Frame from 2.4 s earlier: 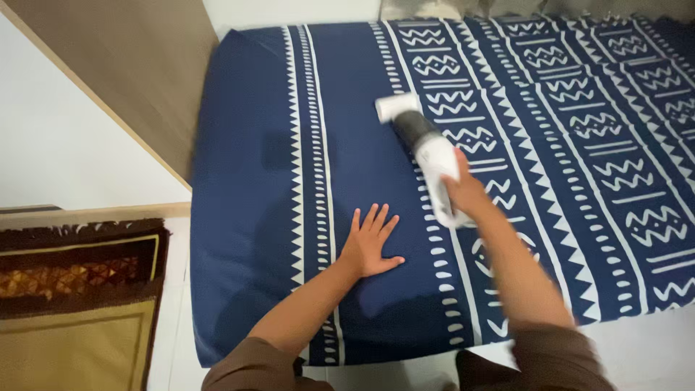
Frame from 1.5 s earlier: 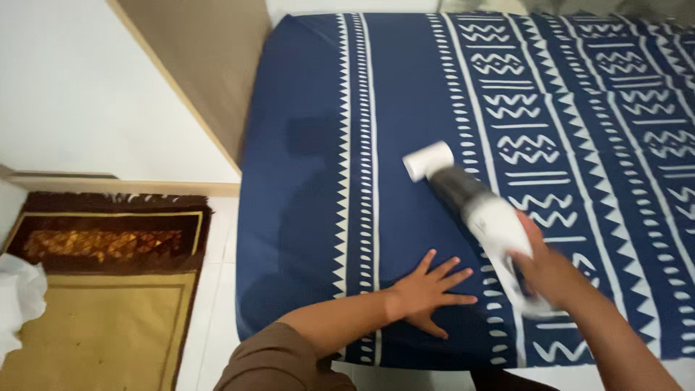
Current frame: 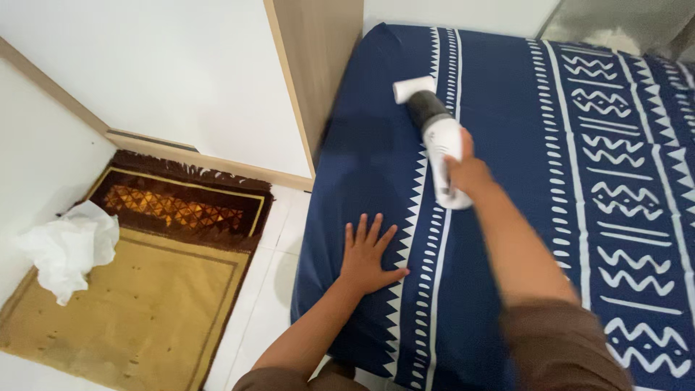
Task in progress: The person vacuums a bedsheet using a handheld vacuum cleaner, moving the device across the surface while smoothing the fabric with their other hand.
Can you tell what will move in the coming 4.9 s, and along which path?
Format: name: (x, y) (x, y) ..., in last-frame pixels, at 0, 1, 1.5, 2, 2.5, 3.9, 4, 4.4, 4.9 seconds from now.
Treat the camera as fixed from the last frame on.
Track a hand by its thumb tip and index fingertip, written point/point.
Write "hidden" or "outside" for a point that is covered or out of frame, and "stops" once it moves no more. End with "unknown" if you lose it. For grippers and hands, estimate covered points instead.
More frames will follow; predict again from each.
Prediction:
white and gray handheld vacuum cleaner: (440, 133) (412, 135) (438, 184) (587, 336) (510, 171) (560, 159) (564, 162) (641, 301) (666, 308)
left hand: (408, 273)/(394, 225) (411, 272)/(395, 226) (404, 270)/(392, 227) (477, 302)/(466, 275) (483, 360)/(507, 318) (493, 342)/(488, 338) (493, 345)/(483, 338) (537, 329)/(526, 315) (568, 298)/(561, 236)
right hand: (449, 159)/(468, 128) (423, 158)/(436, 120) (461, 216)/(472, 177) outside/(655, 351) (523, 200)/(543, 165) (566, 192)/(596, 164) (569, 196)/(602, 165) (686, 361)/outside outside

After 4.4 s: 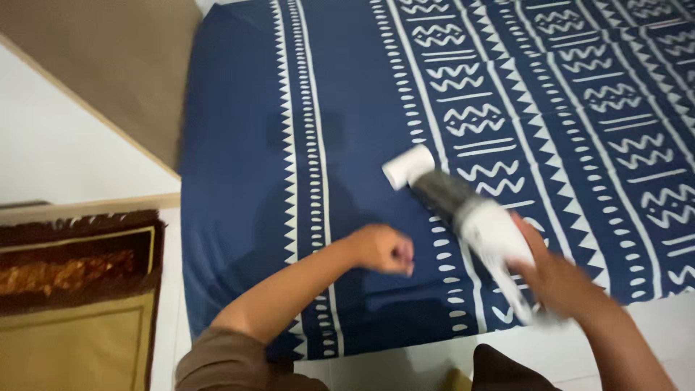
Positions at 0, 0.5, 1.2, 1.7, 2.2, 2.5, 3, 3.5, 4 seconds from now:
white and gray handheld vacuum cleaner: (480, 223) (501, 222) (443, 142) (516, 224) (458, 119) (474, 156) (501, 189) (446, 104) (506, 230)
left hand: (408, 274)/(403, 264) (435, 237)/(418, 185) (430, 291)/(451, 251) (443, 308)/(459, 283) (444, 297)/(456, 289) (450, 298)/(460, 294) (458, 308)/(466, 303) (455, 307)/(464, 302) (461, 308)/(467, 302)
right hand: (514, 261)/(519, 214) (532, 259)/(544, 218) (460, 178)/(476, 143) (542, 265)/(561, 227) (465, 145)/(487, 115) (487, 188)/(506, 149) (527, 225)/(543, 188) (454, 134)/(476, 105) (539, 269)/(553, 226)

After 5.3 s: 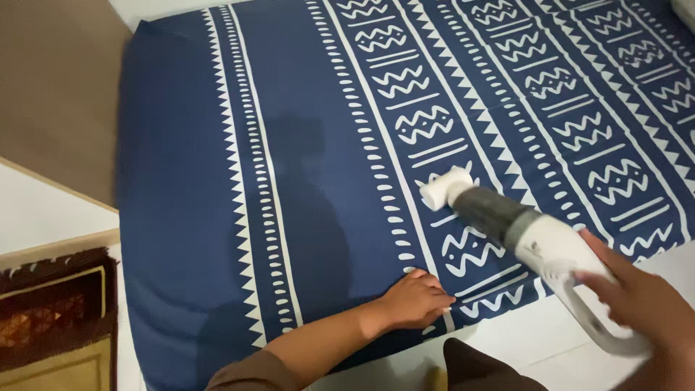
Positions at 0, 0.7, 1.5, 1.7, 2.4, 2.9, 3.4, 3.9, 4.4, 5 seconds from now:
white and gray handheld vacuum cleaner: (534, 236) (441, 134) (453, 164) (406, 116) (483, 232) (390, 139) (356, 146) (356, 208) (269, 134) (291, 222)
left hand: (444, 312)/(452, 304) (443, 315)/(453, 305) (449, 321)/(457, 311) (450, 320)/(456, 312) (418, 249)/(417, 242) (401, 254)/(394, 212) (391, 251)/(382, 217) (290, 255)/(269, 220) stops
right hand: (576, 276)/(586, 233) (453, 163)/(471, 128) (479, 198)/(491, 156) (416, 144)/(435, 106) (517, 270)/(529, 229) (410, 161)/(420, 125) (374, 171)/(384, 132) (383, 232)/(385, 190) (281, 156)/(293, 122) (310, 247)/(325, 205)

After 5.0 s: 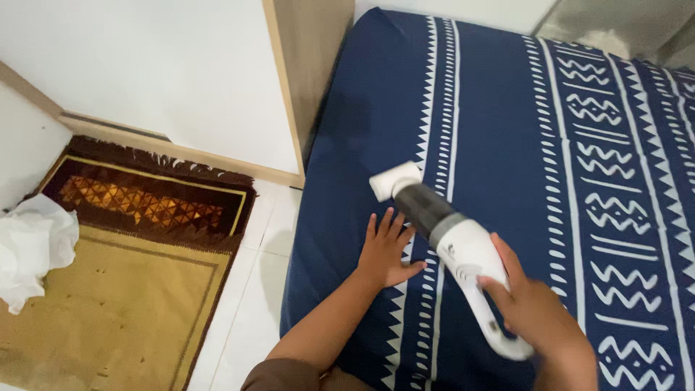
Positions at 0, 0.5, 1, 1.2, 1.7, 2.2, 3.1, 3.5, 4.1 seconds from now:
white and gray handheld vacuum cleaner: (458, 239) (406, 96) (411, 151) (434, 213) (424, 207) (421, 228) (403, 254) (554, 323) (430, 303)
left hand: (424, 265)/(414, 224) (425, 270)/(417, 223) (422, 263)/(413, 221) (407, 268)/(397, 226) (360, 319)/(335, 274) (346, 314)/(325, 282) (330, 309)/(299, 280) (320, 308)/(300, 278) (297, 309)/(286, 280)
right hand: (479, 275)/(500, 238) (413, 117)/(434, 89) (420, 177)/(439, 143) (454, 248)/(474, 212) (446, 244)/(458, 203) (444, 265)/(453, 218) (440, 288)/(434, 237) (614, 370)/(605, 313) (471, 334)/(457, 278)

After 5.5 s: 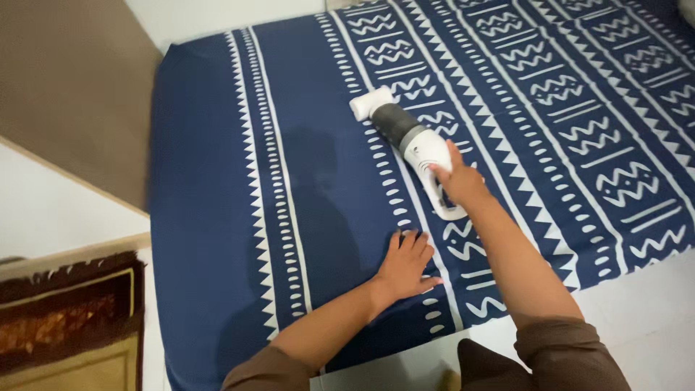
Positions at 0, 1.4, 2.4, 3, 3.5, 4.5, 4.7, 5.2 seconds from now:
white and gray handheld vacuum cleaner: (420, 147) (428, 145) (399, 120) (450, 203) (385, 129) (418, 188) (373, 146) (424, 209)
left hand: (440, 282)/(430, 248) (426, 283)/(425, 278) (432, 282)/(431, 277) (433, 281)/(433, 275) (432, 282)/(432, 275) (379, 233)/(352, 191) (378, 234)/(355, 192) (398, 289)/(386, 233)
right hand: (432, 168)/(454, 140) (444, 172)/(455, 138) (409, 142)/(421, 112) (485, 231)/(487, 197) (402, 152)/(411, 121) (446, 214)/(451, 179) (389, 169)/(397, 135) (454, 244)/(457, 205)

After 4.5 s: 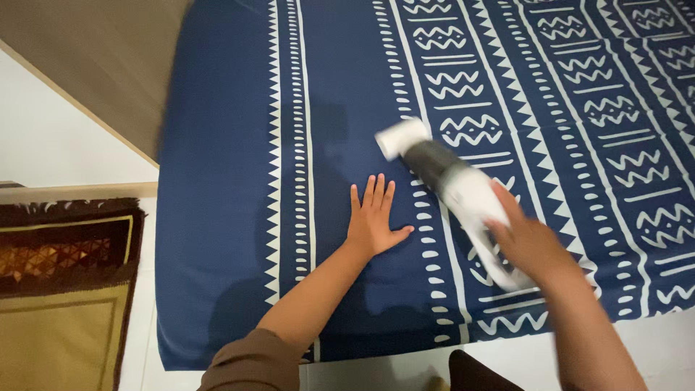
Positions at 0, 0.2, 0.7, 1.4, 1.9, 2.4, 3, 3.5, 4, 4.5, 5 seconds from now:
white and gray handheld vacuum cleaner: (462, 189) (420, 138) (464, 212) (442, 202) (400, 182) (515, 265) (323, 169) (477, 228) (427, 174) (404, 161) (498, 246)
left hand: (410, 230)/(389, 182) (408, 230)/(391, 184) (424, 290)/(418, 231) (442, 346)/(470, 316) (441, 343)/(467, 315) (442, 345)/(467, 320) (441, 344)/(466, 321) (440, 340)/(464, 320) (444, 344)/(469, 322) (441, 346)/(467, 329) (419, 221)/(403, 173)
right hand: (490, 221)/(499, 184) (434, 164)/(448, 129) (493, 253)/(501, 213) (467, 236)/(472, 195) (425, 214)/(428, 174) (552, 289)/(556, 251) (343, 196)/(346, 158) (517, 261)/(521, 224) (448, 202)/(462, 169) (425, 189)/(435, 150) (531, 283)/(544, 246)

